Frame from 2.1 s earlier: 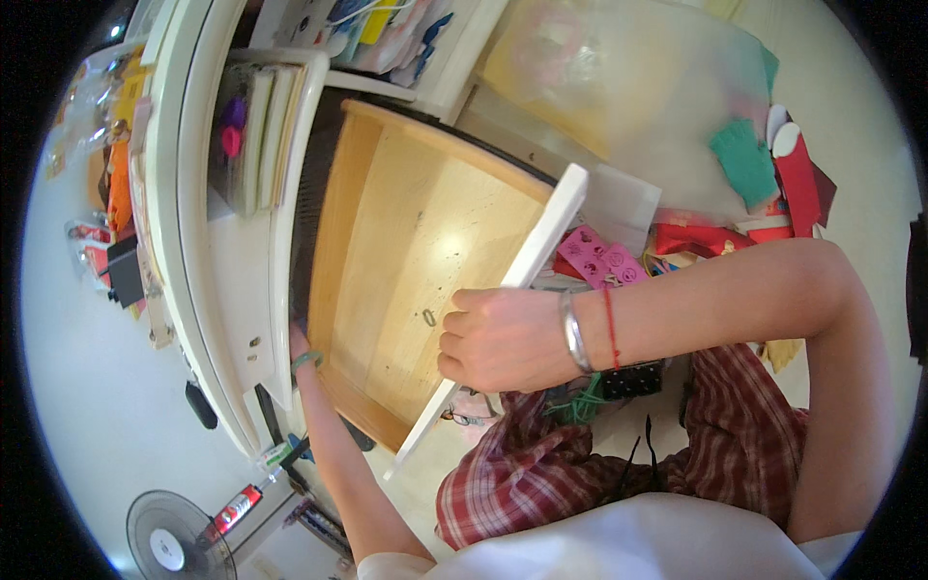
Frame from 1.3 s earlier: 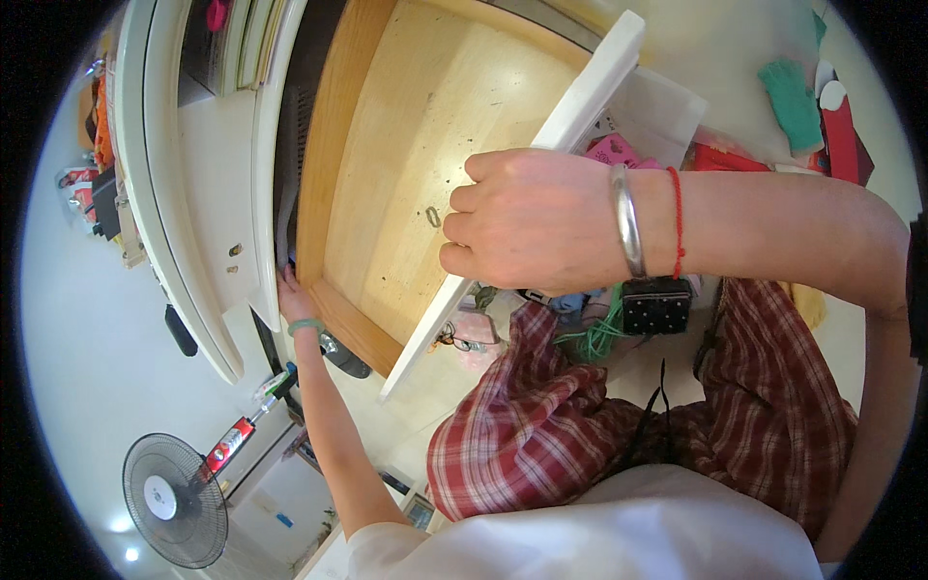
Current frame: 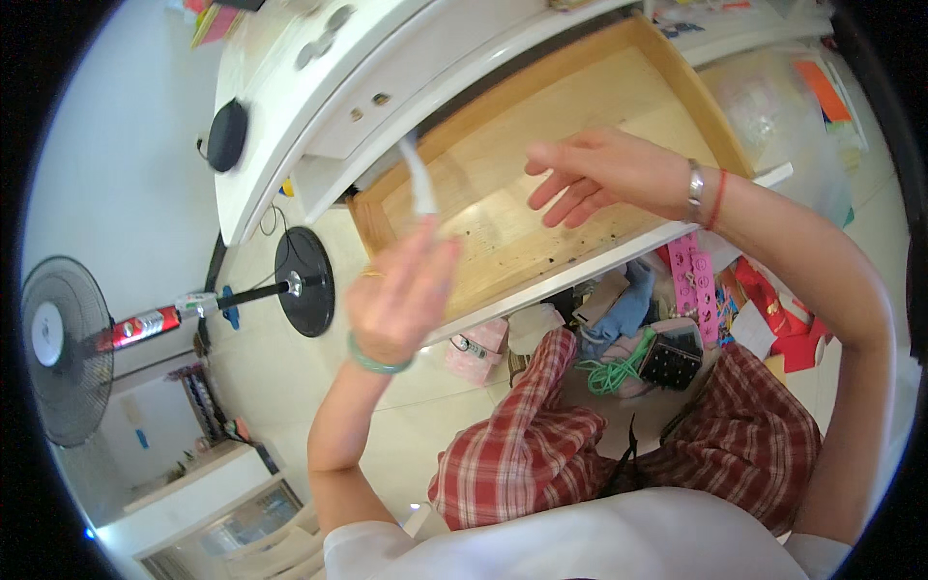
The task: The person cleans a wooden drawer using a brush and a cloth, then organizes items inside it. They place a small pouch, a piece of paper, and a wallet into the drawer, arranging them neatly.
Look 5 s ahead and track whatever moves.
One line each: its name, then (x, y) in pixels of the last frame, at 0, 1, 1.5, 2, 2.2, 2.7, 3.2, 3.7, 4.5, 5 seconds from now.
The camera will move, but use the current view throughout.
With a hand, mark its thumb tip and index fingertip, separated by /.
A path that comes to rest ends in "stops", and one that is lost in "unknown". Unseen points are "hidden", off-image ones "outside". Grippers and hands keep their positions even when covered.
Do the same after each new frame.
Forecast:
wooden drawer with white front: (544, 196) (503, 219) (503, 231) (495, 225) (484, 217) (489, 212) (499, 209) (500, 209) (492, 212) (484, 216)
white hand brush with grey bristles: (420, 181) (478, 192) (456, 207) (493, 130) (627, 177) (666, 157) (683, 72) (680, 72) (685, 161) (634, 196)
left hand: (444, 254)/(446, 240) (466, 340)/(459, 313) (467, 338)/(459, 316) (456, 344)/(458, 317) (453, 350)/(454, 320) (450, 349)/(452, 320) (457, 344)/(453, 319) (457, 344)/(454, 320) (450, 349)/(458, 319) (446, 353)/(452, 321)
right hand: (534, 150)/(537, 183) (529, 164)/(498, 154) (486, 194)/(476, 169) (550, 124)/(541, 84) (674, 143)/(648, 105) (717, 134)/(671, 91) (766, 101)/(715, 36) (743, 94)/(718, 43) (725, 124)/(720, 98) (687, 157)/(678, 116)

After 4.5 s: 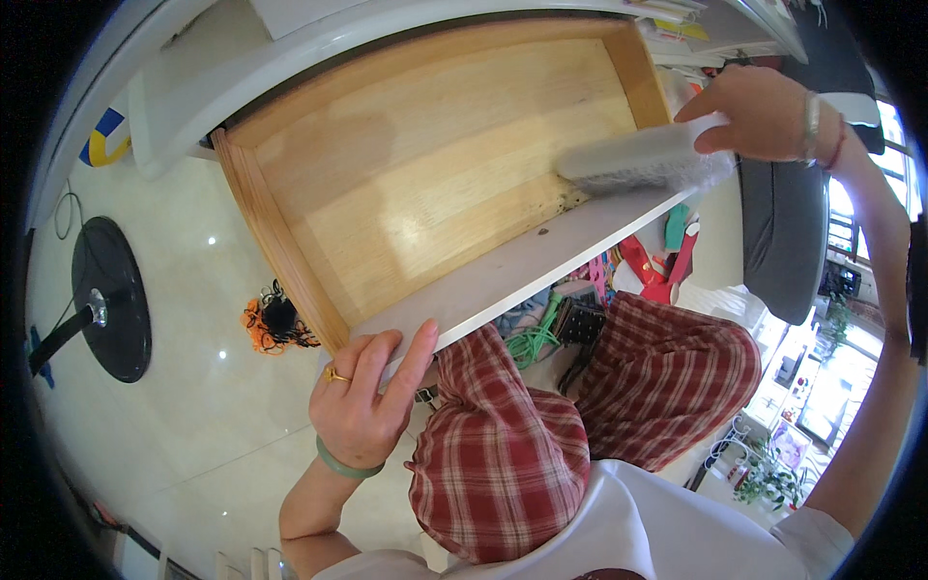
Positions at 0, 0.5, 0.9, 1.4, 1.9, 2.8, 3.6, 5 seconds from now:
wooden drawer with white front: (442, 177) (427, 181) (429, 181) (428, 180) (457, 181) (511, 162) (436, 191) (434, 192)
white hand brush with grey bristles: (652, 154) (615, 176) (610, 175) (585, 183) (622, 154) (770, 184) (571, 159) (651, 120)
left hand: (404, 369)/(429, 325) (399, 376)/(417, 331) (399, 377)/(417, 330) (398, 375)/(416, 328) (404, 357)/(414, 324) (425, 342)/(421, 300) (308, 318)/(265, 269) (304, 329)/(259, 281)
right hand: (708, 142)/(696, 119) (694, 161)/(676, 124) (696, 184)/(666, 140) (689, 205)/(660, 153) (716, 147)/(692, 113) (769, 248)/(780, 224) (652, 131)/(620, 97) (710, 127)/(691, 98)

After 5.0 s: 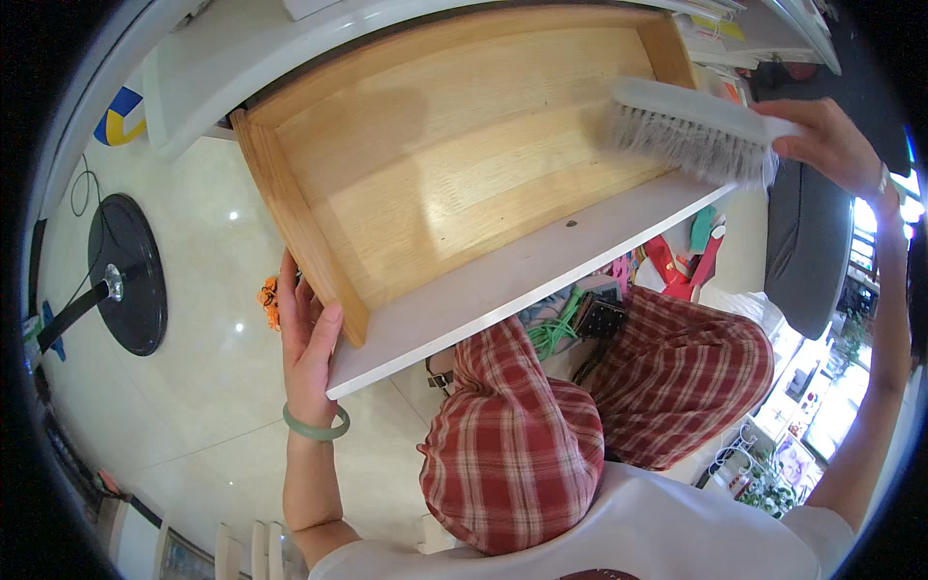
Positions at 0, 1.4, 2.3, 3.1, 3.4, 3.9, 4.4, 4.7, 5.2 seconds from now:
wooden drawer with white front: (478, 174) (478, 157) (495, 157) (492, 147) (505, 149) (498, 147) (564, 142) (537, 146) (513, 150)
white hand brush with grey bristles: (703, 125) (515, 170) (595, 91) (724, 129) (705, 106) (694, 135) (787, 187) (725, 97) (725, 94)
left hand: (333, 300)/(292, 248) (328, 297)/(300, 247) (338, 288)/(308, 238) (317, 298)/(288, 252) (330, 291)/(302, 245) (324, 295)/(294, 249) (431, 288)/(417, 216) (525, 310)/(537, 246) (519, 327)/(543, 262)
right hand: (762, 140)/(745, 107) (639, 192)/(586, 143) (669, 126)/(635, 84) (772, 177)/(760, 131) (743, 154)/(725, 107) (753, 160)/(721, 126) (794, 257)/(813, 229) (774, 125)/(754, 84) (784, 139)/(765, 96)

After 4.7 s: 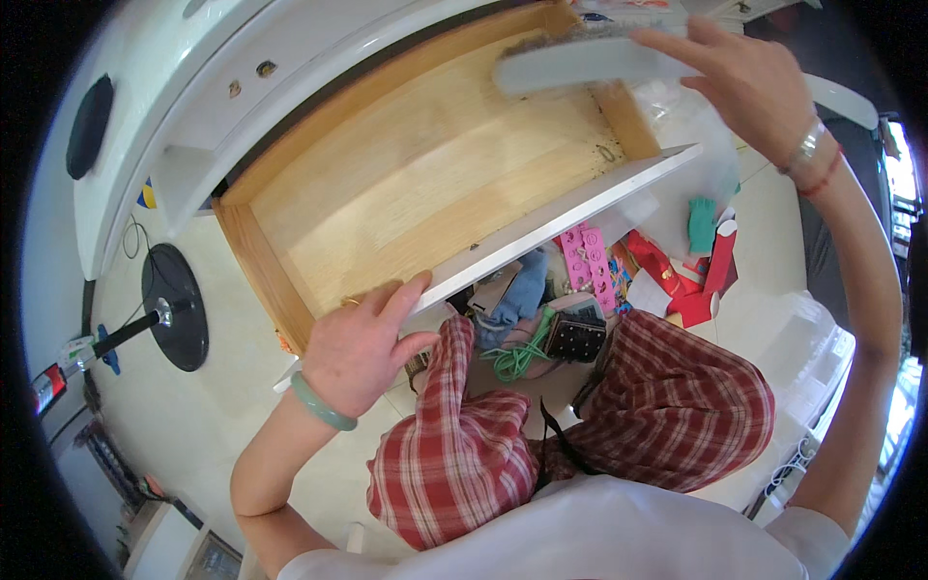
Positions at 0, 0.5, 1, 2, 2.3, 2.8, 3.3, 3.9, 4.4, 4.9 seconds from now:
wooden drawer with white front: (438, 181) (426, 188) (424, 193) (430, 195) (449, 179) (428, 163) (428, 163) (428, 163) (451, 176) (451, 169)
white hand brush with grey bristles: (602, 62) (601, 61) (610, 69) (451, 176) (734, 116) (689, 313) stops
green cloth: (702, 225) (702, 225) (702, 225) (702, 225) (702, 225) (702, 225) (706, 217) (738, 153) (588, 101) (604, 132)
left hand: (422, 334)/(423, 276) (411, 348)/(423, 290) (395, 352)/(410, 303) (381, 355)/(397, 312) (383, 342)/(403, 298) (625, 346)/(643, 323) (679, 325)/(681, 315) (725, 193)/(706, 135) (578, 150)/(589, 101) (571, 181)/(615, 128)
right hand: (704, 74)/(648, 32) (706, 83)/(661, 40) (702, 91)/(672, 46) (577, 122)/(490, 133) (808, 181)/(799, 132) (653, 349)/(674, 343) (698, 236)/(712, 226) (743, 187)/(701, 167) (678, 148)/(671, 116) (670, 150)/(663, 128)

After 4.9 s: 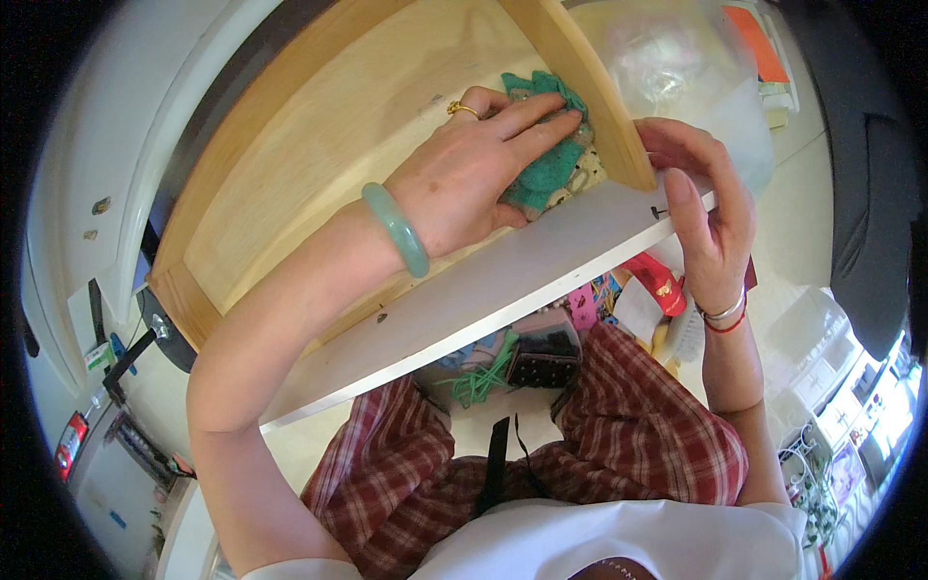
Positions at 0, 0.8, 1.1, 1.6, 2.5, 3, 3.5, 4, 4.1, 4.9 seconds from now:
wooden drawer with white front: (392, 167) (395, 164) (386, 156) (368, 160) (385, 190) (391, 197) (394, 184) (388, 189) (391, 182) (368, 171)
green cloth: (548, 142) (586, 195) (570, 187) (670, 411) (548, 152) (435, 55) (586, 176) (579, 195) (562, 204) (411, 283)
left hand: (514, 202)/(577, 122) (544, 197)/(597, 165) (529, 195)/(562, 165) (620, 376)/(674, 332) (547, 164)/(569, 125) (431, 23)/(404, 2) (534, 204)/(594, 176) (523, 210)/(579, 180) (509, 221)/(557, 192) (576, 395)/(597, 369)
right hand: (664, 170)/(657, 128) (667, 165)/(655, 165) (664, 151)/(652, 149) (655, 130)/(642, 122) (679, 162)/(658, 163) (679, 164)/(663, 170) (675, 163)/(663, 167) (671, 164)/(657, 167) (669, 164)/(656, 164) (662, 139)/(647, 137)

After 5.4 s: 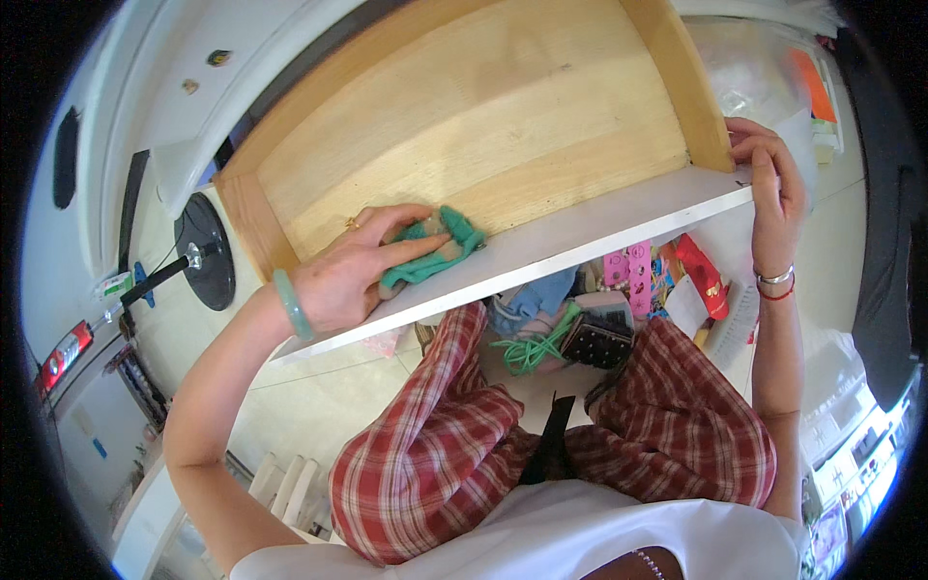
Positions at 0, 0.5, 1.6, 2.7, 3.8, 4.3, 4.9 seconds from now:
wooden drawer with white front: (471, 145) (480, 150) (520, 135) (499, 153) (462, 151) (496, 125) (505, 124)
green cloth: (435, 249) (422, 255) (649, 133) (622, 379) (614, 141) (642, 128) (662, 129)
left hand: (389, 277)/(441, 233) (370, 295)/(428, 260) (609, 171)/(679, 145) (609, 419)/(657, 359) (577, 158)/(614, 137) (599, 179)/(663, 144) (635, 180)/(676, 166)
right hand: (757, 149)/(739, 149) (766, 160)/(743, 158) (748, 151)/(738, 149) (734, 137)/(730, 131) (759, 152)/(740, 155) (754, 155)/(743, 159) (747, 147)/(733, 139)

